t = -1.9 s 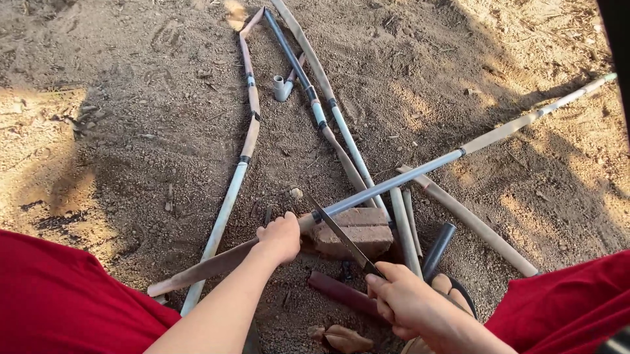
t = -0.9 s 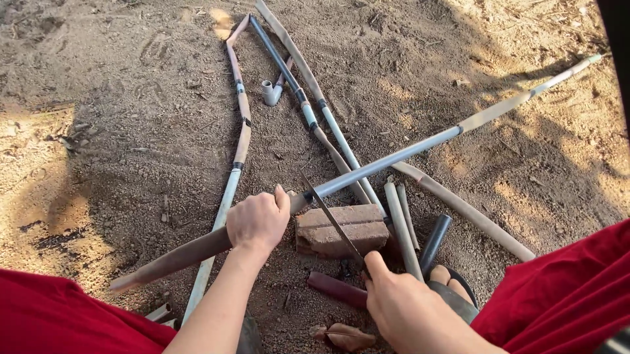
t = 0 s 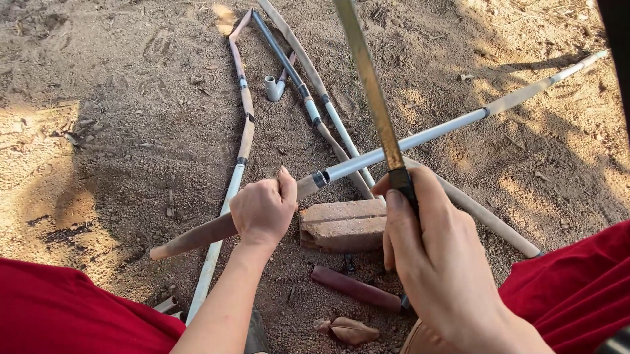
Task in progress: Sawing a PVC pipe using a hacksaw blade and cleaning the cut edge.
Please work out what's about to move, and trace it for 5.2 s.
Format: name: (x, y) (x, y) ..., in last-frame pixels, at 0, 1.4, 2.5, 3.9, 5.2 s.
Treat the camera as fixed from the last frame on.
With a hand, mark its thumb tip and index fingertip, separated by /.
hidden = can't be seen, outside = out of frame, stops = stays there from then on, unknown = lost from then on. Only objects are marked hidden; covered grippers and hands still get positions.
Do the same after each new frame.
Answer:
long gray PVC pipe with tan hose sections: (411, 141) (411, 144) (397, 147) (401, 172) (399, 167)
hacksaw blade with black handle: (374, 93) (350, 203) (338, 213) (334, 229) (343, 232)
left hand: (281, 170)/(284, 208) (282, 172)/(285, 208) (275, 185)/(279, 218) (293, 220)/(295, 269) (297, 209)/(292, 243)
right hand: (392, 198)/(378, 193) (390, 274)/(399, 257) (379, 275)/(396, 279) (379, 279)/(391, 282) (380, 287)/(393, 291)

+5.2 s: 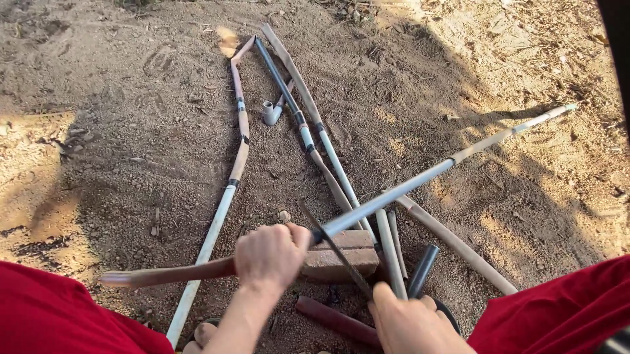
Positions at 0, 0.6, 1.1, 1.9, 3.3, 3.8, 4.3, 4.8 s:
long gray PVC pipe with tan hose sections: (396, 193) (392, 185) (390, 188) (401, 172) (396, 173) (402, 182) (412, 191) (415, 196)
hacksaw blade with black handle: (339, 253) (328, 235) (340, 254) (353, 215) (333, 219) (343, 231) (333, 210) (344, 226)
left hand: (295, 227)/(288, 261) (288, 214)/(279, 255) (284, 212)/(276, 252) (280, 207)/(292, 246) (286, 203)/(292, 240) (297, 212)/(301, 246) (308, 216)/(307, 255) (309, 221)/(304, 259)
right hand: (372, 310)/(385, 314) (363, 290)/(372, 293) (374, 314)/(393, 333) (406, 273)/(401, 313) (372, 287)/(383, 299) (370, 282)/(388, 299) (362, 265)/(372, 278) (366, 283)/(382, 304)

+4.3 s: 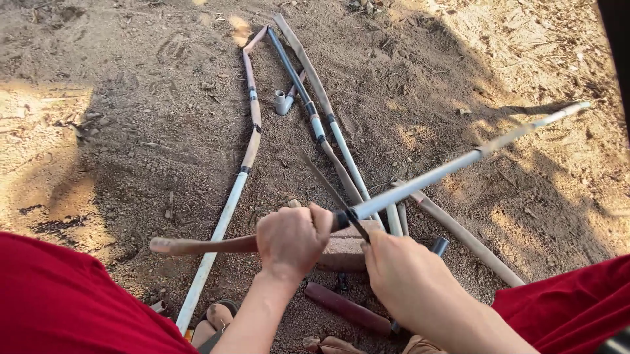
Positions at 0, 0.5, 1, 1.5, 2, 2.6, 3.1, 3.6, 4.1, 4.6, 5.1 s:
long gray PVC pipe with tan hose sections: (417, 183) (420, 188) (428, 197) (424, 196) (418, 187) (405, 172) (406, 171) (405, 175) (419, 186) (412, 185) (425, 198)
hacksaw blade with black handle: (339, 200) (349, 216) (353, 222) (341, 213) (333, 202) (326, 185) (333, 182) (345, 217) (352, 212) (343, 214) (343, 211)
left hand: (313, 206)/(312, 244) (314, 211)/(309, 248) (320, 222)/(317, 258) (311, 217)/(308, 252) (305, 210)/(306, 244) (293, 198)/(307, 230) (293, 195)/(300, 230) (300, 201)/(303, 235) (323, 211)/(318, 248) (313, 213)/(311, 250) (322, 220)/(318, 258)
right hand: (367, 253)/(377, 267) (371, 273)/(386, 293) (374, 267)/(374, 282) (365, 262)/(371, 285) (357, 250)/(366, 273) (352, 237)/(354, 268) (366, 251)/(366, 273) (377, 282)/(391, 306) (385, 274)/(393, 297) (375, 271)/(383, 295) (368, 255)/(378, 282)

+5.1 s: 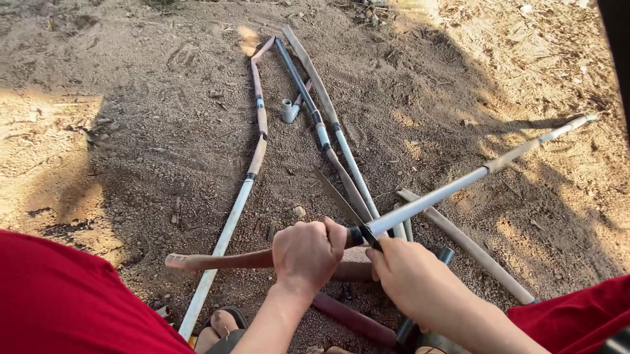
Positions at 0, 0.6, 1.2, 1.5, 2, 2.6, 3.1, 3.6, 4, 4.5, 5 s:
long gray PVC pipe with tan hose sections: (429, 200) (430, 204) (401, 187) (436, 215) (434, 213) (420, 204) (412, 190) (421, 183) (400, 189) (407, 199) (415, 207)
hacksaw blade with black handle: (349, 210) (353, 216) (344, 244) (353, 225) (351, 232) (345, 230) (337, 246) (348, 239) (331, 241) (329, 234) (334, 232)
left hand: (328, 220)/(324, 257) (330, 223)/(328, 261) (292, 213)/(293, 248) (330, 232)/(326, 269) (325, 234)/(322, 270) (315, 225)/(315, 261) (290, 225)/(302, 265) (298, 205)/(311, 246) (282, 209)/(285, 254) (295, 221)/(302, 258) (312, 232)/(320, 266)
right hand: (374, 254)/(382, 280) (377, 268)/(378, 285) (380, 311)/(389, 322) (372, 273)/(379, 285) (371, 279)/(382, 285) (372, 284)/(378, 298) (373, 305)/(384, 316) (370, 289)/(384, 299) (374, 306)/(376, 286) (363, 288)/(363, 281) (368, 284)/(364, 277)

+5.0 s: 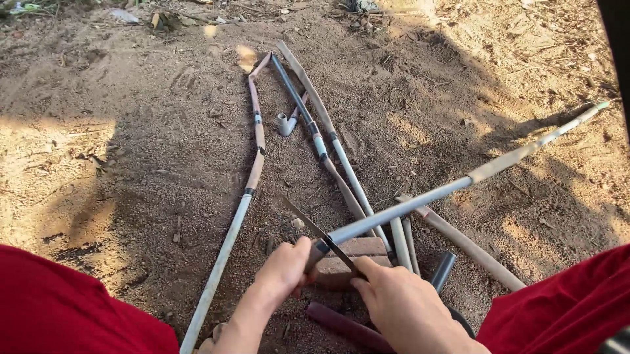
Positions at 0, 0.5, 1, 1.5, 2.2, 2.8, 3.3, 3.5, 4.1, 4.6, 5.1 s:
long gray PVC pipe with tan hose sections: (406, 207) (396, 189) (390, 201) (386, 200) (380, 201) (395, 207) (393, 204) (392, 205) (401, 209) (390, 203) (390, 205)
hacksaw blade with black handle: (325, 238) (324, 226) (318, 246) (314, 244) (314, 244) (321, 243) (326, 240) (327, 251) (331, 239) (325, 242) (327, 247)
left hand: (306, 239)/(315, 272) (305, 225)/(302, 237) (283, 232)/(290, 268) (279, 232)/(290, 264) (281, 237)/(289, 267) (297, 241)/(303, 271) (294, 236)/(302, 274) (291, 235)/(294, 269) (311, 244)/(319, 277) (291, 238)/(301, 271) (308, 245)/(298, 257)
right hand: (361, 287)/(357, 281) (363, 284)/(360, 270) (352, 296)/(357, 297) (357, 301)/(361, 303) (360, 301)/(366, 304) (360, 301)/(360, 286) (366, 296)/(366, 281) (367, 311)/(373, 309) (368, 288)/(367, 281) (366, 295)/(366, 288) (365, 293)/(371, 290)

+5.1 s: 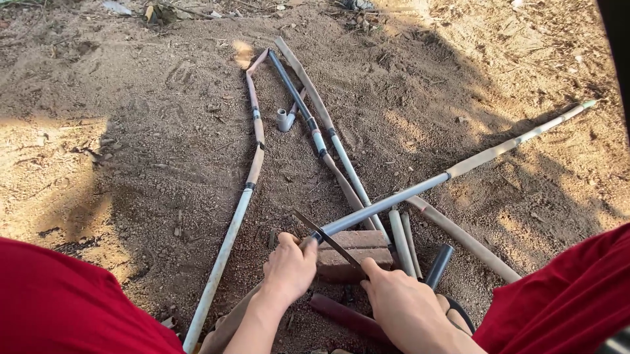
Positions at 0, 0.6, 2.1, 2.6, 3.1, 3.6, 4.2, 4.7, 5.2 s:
hacksaw blade with black handle: (330, 241) (337, 258) (339, 256) (339, 255) (337, 254) (329, 246) (327, 240) stops
left hand: (310, 239)/(299, 250) (300, 262)/(297, 267) (294, 258)/(297, 263) stops
right hand: (368, 286)/(372, 284) (383, 322)/(373, 303) (372, 296)/(380, 297) (374, 293)/(376, 296) (372, 291)/(369, 293) (363, 286)/(364, 294) (362, 274)/(367, 276) (356, 276)/(356, 277) (353, 275)/(350, 278)

